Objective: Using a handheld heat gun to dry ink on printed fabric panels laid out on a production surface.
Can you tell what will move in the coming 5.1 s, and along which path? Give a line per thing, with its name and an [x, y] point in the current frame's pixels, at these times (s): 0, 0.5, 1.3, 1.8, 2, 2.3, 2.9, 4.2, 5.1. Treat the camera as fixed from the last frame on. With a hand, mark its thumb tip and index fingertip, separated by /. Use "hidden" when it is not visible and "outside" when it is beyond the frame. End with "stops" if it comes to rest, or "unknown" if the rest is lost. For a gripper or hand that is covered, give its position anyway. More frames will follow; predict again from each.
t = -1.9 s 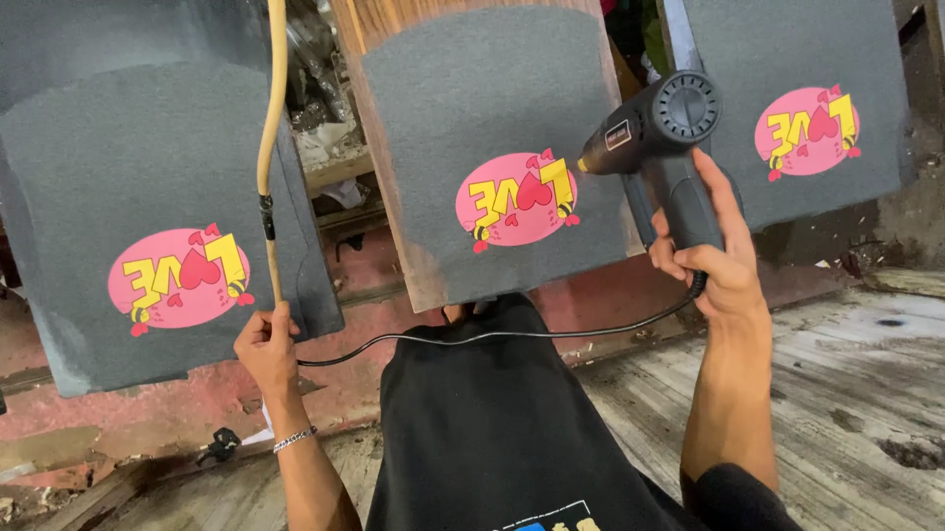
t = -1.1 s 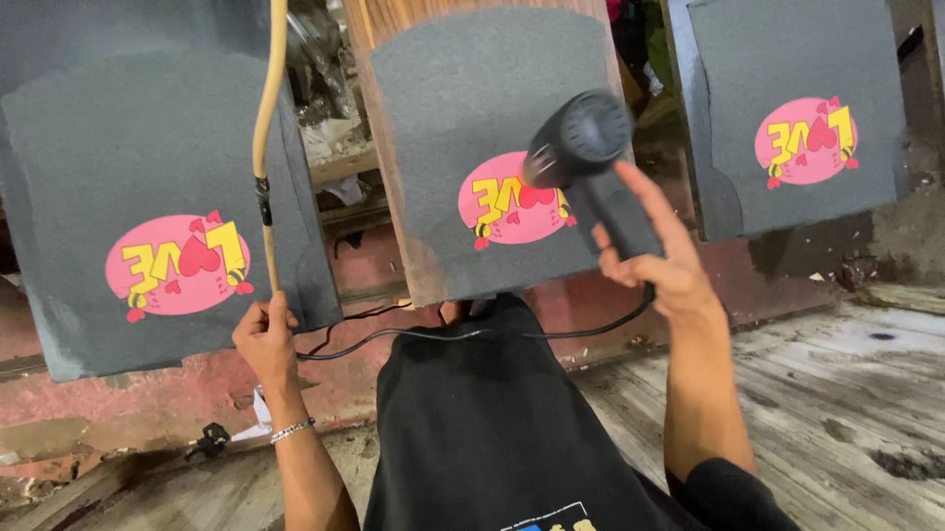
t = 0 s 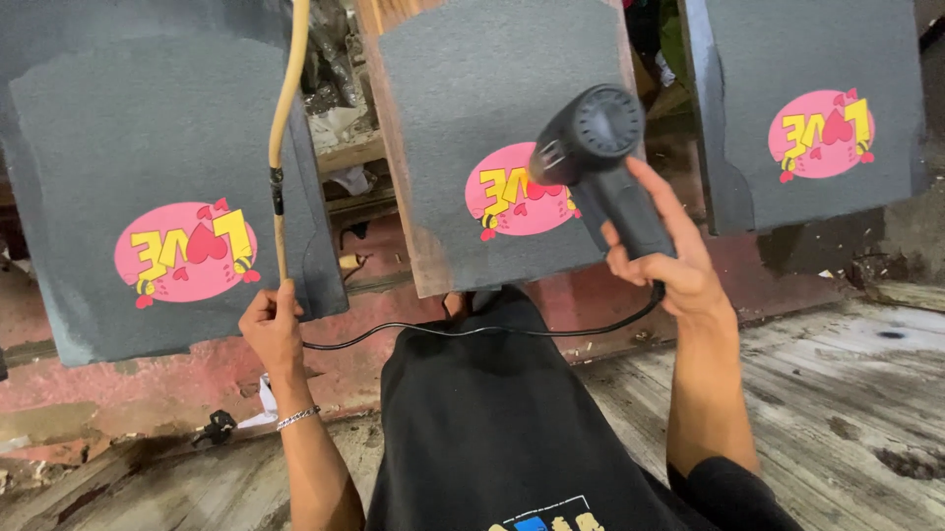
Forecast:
black heat gun: [600, 159] [643, 166] [660, 155] [587, 180] [542, 199] [616, 177] [530, 234] [552, 214] [590, 156]
right hand: [627, 271]/[630, 161] [655, 282]/[674, 172] [676, 268]/[695, 162] [620, 295]/[622, 180] [598, 307]/[578, 190] [648, 286]/[652, 175] [590, 336]/[559, 230] [616, 317]/[587, 208] [619, 265]/[622, 158]

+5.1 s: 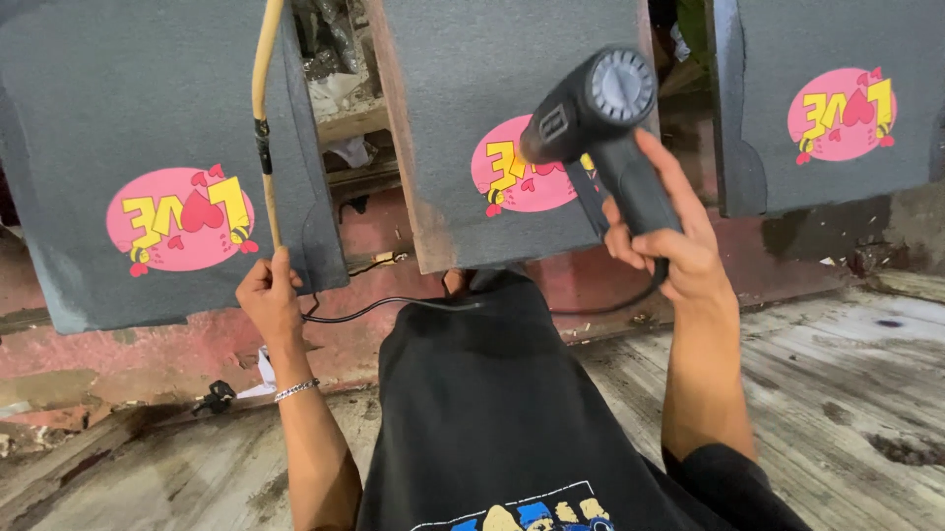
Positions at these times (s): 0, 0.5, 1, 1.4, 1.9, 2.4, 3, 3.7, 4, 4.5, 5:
black heat gun: [608, 130] [673, 119] [702, 157] [701, 163] [714, 122] [691, 84] [665, 91] [56, 209] outside [88, 211] [71, 203]
yellow power cable with taped splice: [261, 127] [261, 122] [246, 120] [242, 122] [241, 128] [239, 140] [296, 96] outside outside outside outside
left hand: [283, 249]/[293, 282] [282, 250]/[292, 277] [279, 252]/[290, 286] [276, 250]/[289, 282] [276, 249]/[289, 283] [275, 252]/[288, 283] [279, 258]/[264, 303] outside outside outside outside
right hand: [633, 247]/[642, 133] [674, 240]/[703, 128] [715, 275]/[733, 164] [712, 287]/[735, 175] [723, 247]/[744, 131] [717, 211]/[731, 91] [720, 206]/[718, 95] [139, 332]/[99, 203] [12, 362]/outside [131, 331]/[122, 213] [121, 324]/[118, 210]

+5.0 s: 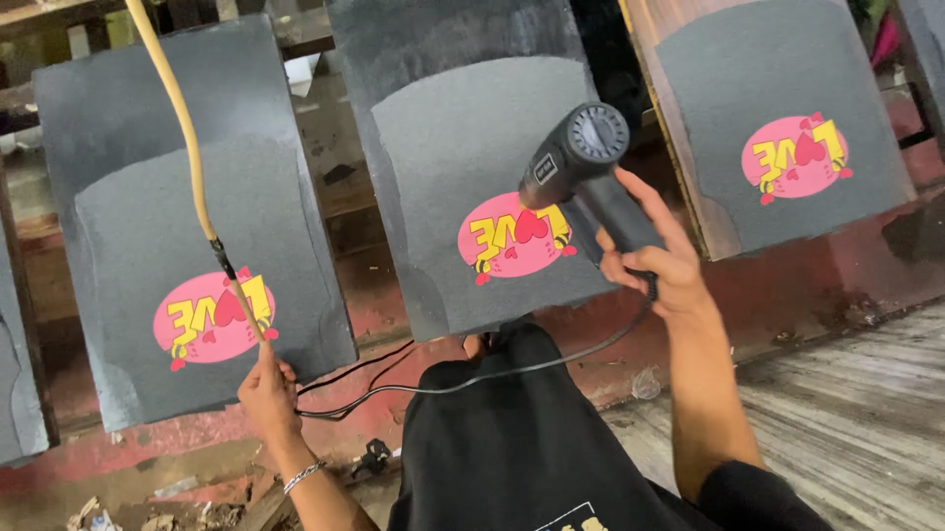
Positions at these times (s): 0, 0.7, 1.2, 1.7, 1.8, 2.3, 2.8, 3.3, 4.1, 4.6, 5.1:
black heat gun: [588, 171] [619, 163] [500, 204] [612, 166] [625, 169] [518, 204] [588, 181] [557, 197] [635, 184] [511, 222] [631, 188]
yellow power cable with taped splice: [204, 218] [214, 211] [208, 222] [213, 231] [219, 229] [220, 232] [222, 229] [263, 222] stops
left hand: [264, 344]/[289, 377] [265, 341]/[284, 376] [261, 346]/[287, 380] [264, 347]/[284, 376] [266, 348]/[286, 377] [267, 349]/[288, 375] [278, 346]/[298, 372] [303, 331]/[316, 362] stops
right hand: [627, 262]/[618, 173] [643, 256]/[643, 166] [553, 288]/[527, 195] [638, 262]/[643, 169] [649, 267]/[656, 173] [570, 295]/[549, 196] [629, 278]/[624, 184] [606, 293]/[592, 194] [666, 284]/[670, 187] [580, 315]/[543, 218] [662, 287]/[666, 193]

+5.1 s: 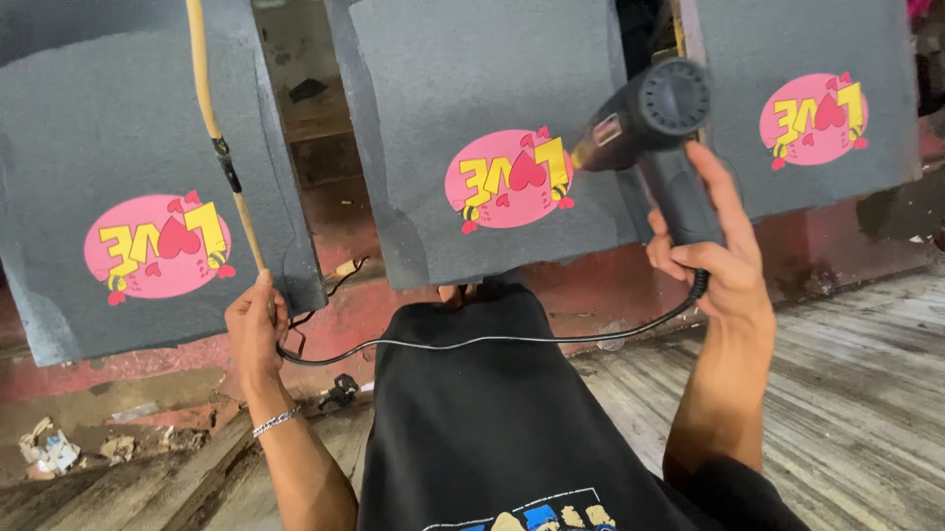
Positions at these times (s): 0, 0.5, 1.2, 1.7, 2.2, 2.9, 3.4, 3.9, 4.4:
black heat gun: [656, 139] [537, 168] [666, 157] [526, 207] [519, 214] [551, 162] [578, 129] [575, 165] [617, 152]
yellow power cable with taped splice: [216, 136] [219, 141] [223, 147] [230, 156] [233, 156] [231, 152] [224, 150] stops
right hand: [672, 255]/[693, 148] [591, 283]/[574, 165] [688, 276]/[701, 169] [603, 314]/[571, 201] [597, 315]/[557, 209] [599, 277]/[588, 168] [615, 244]/[611, 134] [629, 281]/[614, 174] [656, 268]/[652, 161]

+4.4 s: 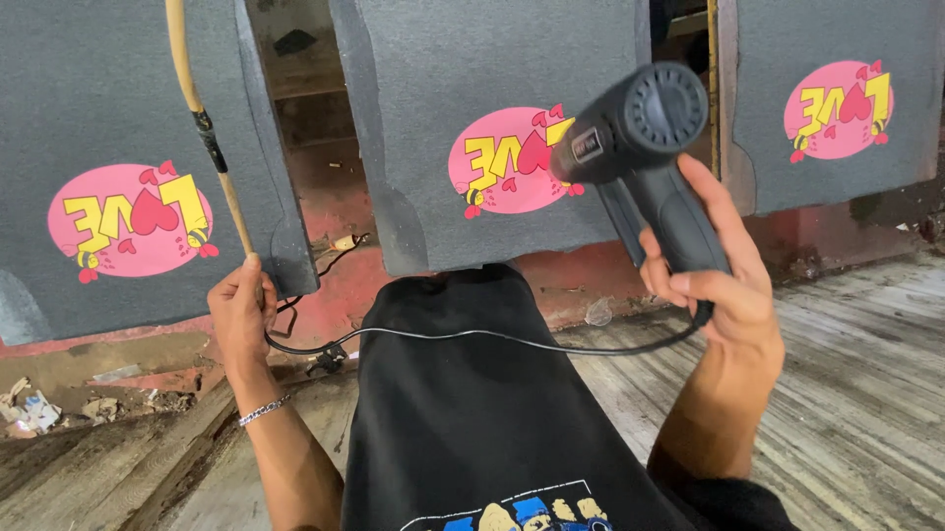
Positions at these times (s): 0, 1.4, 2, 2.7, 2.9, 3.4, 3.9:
black heat gun: [647, 150] [701, 144] [682, 143] [150, 165] [55, 192] outside outside
yellow power cable with taped splice: [202, 121] [188, 118] [185, 137] outside outside outside outside
left hand: [254, 254]/[268, 295] [252, 257]/[273, 296] [244, 263]/[268, 298] outside outside outside outside
right hand: [679, 281]/[684, 162] [707, 273]/[737, 159] [721, 292]/[751, 164] [231, 333]/[202, 206] [136, 352]/[98, 218] [56, 374]/[31, 252] [52, 360]/[40, 234]

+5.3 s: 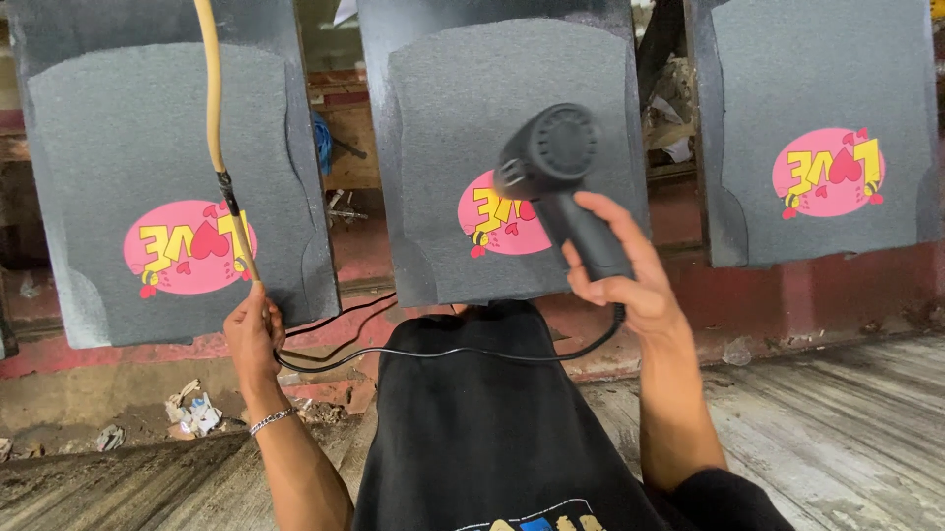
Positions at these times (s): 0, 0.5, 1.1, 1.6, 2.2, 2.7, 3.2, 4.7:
black heat gun: [558, 177] [641, 154] [528, 194] [669, 182] [547, 203] [643, 201] [549, 203] [495, 221]
right hand: [590, 293]/[582, 197] [645, 273]/[658, 179] [575, 305]/[552, 209] [668, 301]/[688, 204] [596, 310]/[574, 213] [656, 321]/[670, 223] [596, 312]/[576, 219] [558, 321]/[519, 240]

